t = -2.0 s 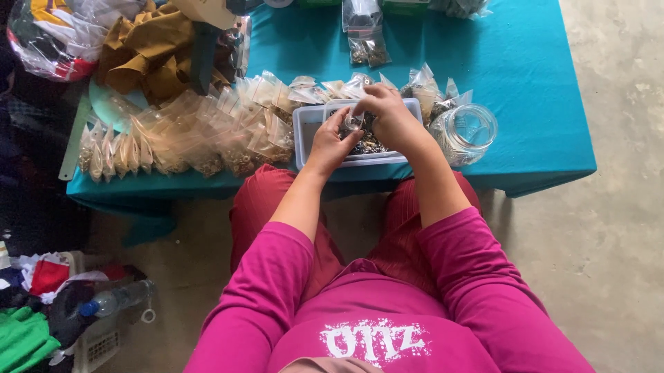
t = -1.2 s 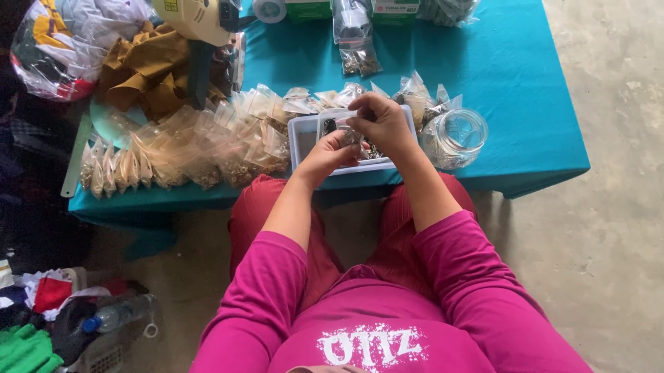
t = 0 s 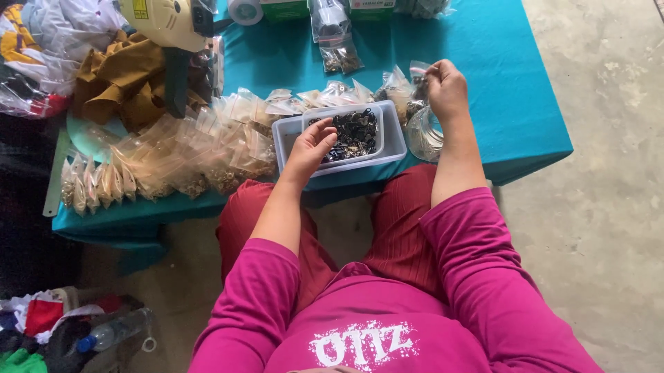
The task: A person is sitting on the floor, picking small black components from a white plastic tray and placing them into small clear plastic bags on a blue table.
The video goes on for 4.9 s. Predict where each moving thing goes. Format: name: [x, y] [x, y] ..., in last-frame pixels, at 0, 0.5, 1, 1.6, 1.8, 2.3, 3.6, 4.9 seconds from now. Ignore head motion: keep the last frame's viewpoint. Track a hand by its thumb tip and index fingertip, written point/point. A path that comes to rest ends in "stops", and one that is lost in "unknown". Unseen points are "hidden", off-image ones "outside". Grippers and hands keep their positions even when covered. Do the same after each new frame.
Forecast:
small clear bag of metal parts: [420, 81] [470, 86] [445, 98] [443, 116] stops
small clear zip bag: hidden hidden hidden hidden hidden hidden [377, 268] [373, 305]
left hand: [335, 136]/[333, 119] [335, 138]/[333, 121] [336, 137]/[332, 119] [335, 141]/[333, 124] [350, 171]/[351, 150] [365, 213]/[368, 181] [367, 284]/[375, 276] [379, 313]/[383, 307]
right hand: [430, 71]/[427, 76] [483, 81]/[476, 75] [445, 96]/[452, 85] [463, 91]/[460, 92] [435, 145]/[431, 145] [447, 172]/[450, 171] [376, 272]/[378, 276] [382, 321]/[375, 317]

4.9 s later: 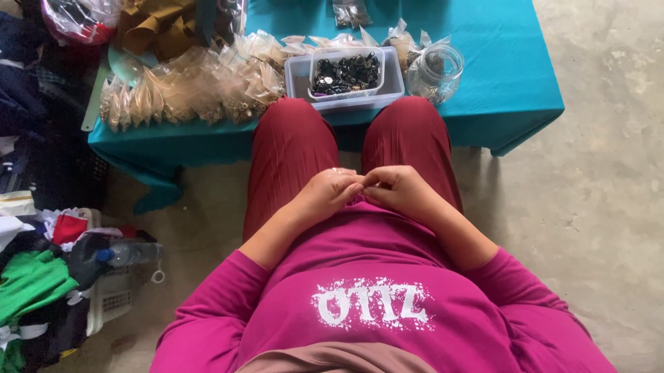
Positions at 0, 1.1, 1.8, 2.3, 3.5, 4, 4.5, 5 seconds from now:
small clear zip bag: [359, 178] [356, 127] [316, 37] [317, 43] [309, 41] stops
left hand: [363, 185]/[368, 185] [361, 152]/[366, 141] [318, 17]/[318, 11] [320, 23]/[317, 16] [311, 21]/[308, 14] stops
right hand: [366, 191]/[359, 186] [361, 140]/[356, 140] [364, 78]/[368, 75] [352, 61]/[350, 63] [353, 36]/[354, 32] [366, 35]/[367, 36] [356, 71]/[351, 73] [384, 7]/outside

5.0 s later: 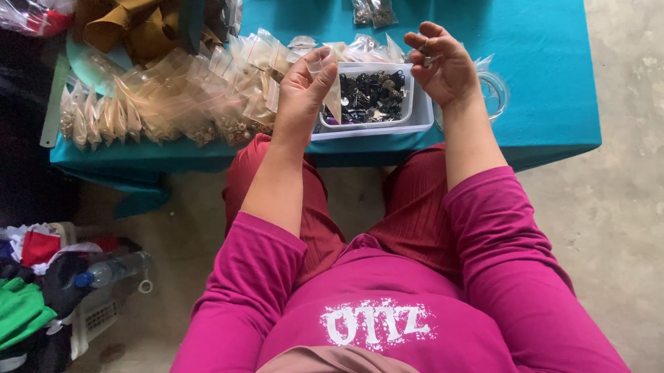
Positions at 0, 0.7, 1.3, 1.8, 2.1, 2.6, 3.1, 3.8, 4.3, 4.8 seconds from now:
handful of small dark components: [427, 60] [409, 72] [394, 81] hidden hidden hidden [403, 67] [400, 68] [398, 69] hidden
right hand: [426, 42]/[424, 27] [398, 103]/[391, 99] [392, 66]/[386, 73] [380, 77]/[374, 79] [389, 107]/[367, 117] [362, 101]/[361, 101] [406, 31]/[405, 52] [371, 108]/[370, 106] [392, 53]/[399, 59] [381, 92]/[375, 92]

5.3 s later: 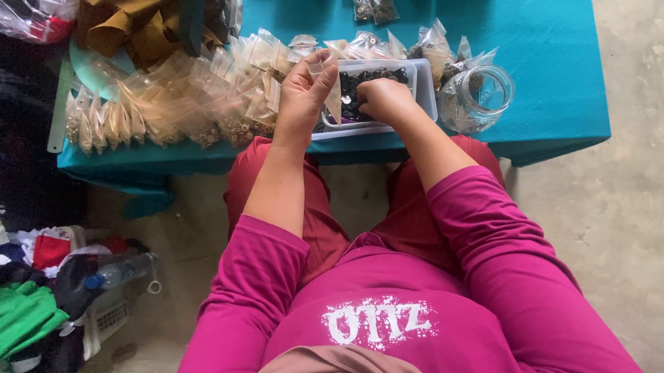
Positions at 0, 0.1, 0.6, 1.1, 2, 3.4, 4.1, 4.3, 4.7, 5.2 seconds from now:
right hand: [362, 108]/[362, 105] [363, 109]/[364, 105] [403, 54]/[405, 54] [386, 110]/[376, 122] [374, 111]/[355, 118] [397, 92]/[393, 83] [361, 103]/[362, 99] [361, 81]/[363, 84] [374, 69]/[379, 73] [367, 104]/[366, 107]

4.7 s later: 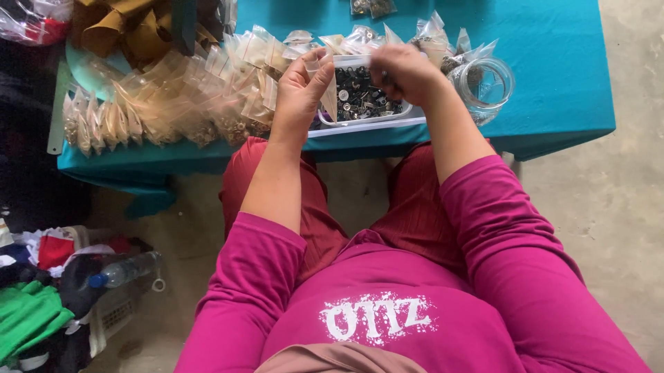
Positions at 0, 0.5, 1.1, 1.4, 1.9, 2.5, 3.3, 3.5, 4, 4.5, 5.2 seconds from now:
small clear zip bag: [326, 87] [326, 88] [317, 83] [316, 83] [316, 79] [315, 78] [318, 79] [318, 76] [333, 80] [361, 89] [363, 90]
handful of small dark components: hidden hidden [391, 59] [376, 88] [387, 77] [403, 63] [378, 79] [404, 55] [386, 77] [394, 74] [387, 66]
left hand: [333, 66]/[326, 49] [332, 67]/[325, 50] [320, 62]/[315, 46] [317, 62]/[312, 46] [320, 57]/[314, 45] [317, 57]/[312, 45] [318, 56]/[313, 44] [306, 50]/[313, 46] [346, 70]/[333, 49] [372, 104]/[367, 72] [383, 103]/[375, 76]
right hand: [368, 64]/[373, 68] [362, 100]/[362, 103] [397, 48]/[392, 51] [358, 68]/[361, 69] [360, 107]/[359, 104] [398, 44]/[396, 41] [366, 72]/[366, 74] [405, 35]/[400, 42] [382, 55]/[375, 57] [393, 69]/[389, 53] [383, 71]/[377, 57]

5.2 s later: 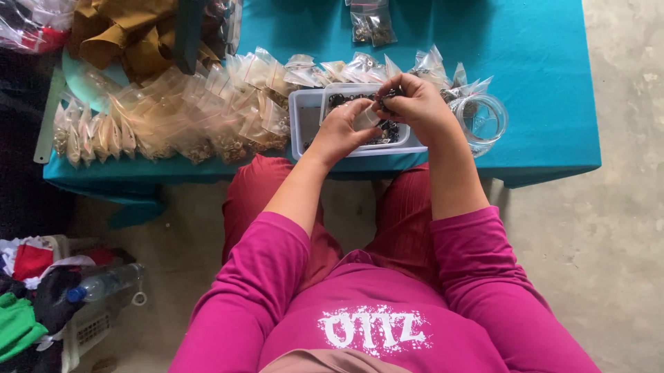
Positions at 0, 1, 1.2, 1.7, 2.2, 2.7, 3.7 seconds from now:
handful of small dark components: [390, 97] [392, 88] [388, 92] [383, 94] [379, 98] [365, 114] [358, 118]
left hand: [384, 131]/[378, 105] [379, 124]/[372, 106] [379, 123]/[372, 107] [377, 127]/[371, 108] [376, 125]/[369, 110] [374, 126]/[371, 111] [370, 121]/[368, 110]
right hand: [385, 101]/[380, 88] [391, 89]/[393, 77] [388, 87]/[393, 77] [390, 89]/[395, 79] [391, 92]/[394, 81] [399, 81]/[388, 79] [360, 107]/[361, 104]

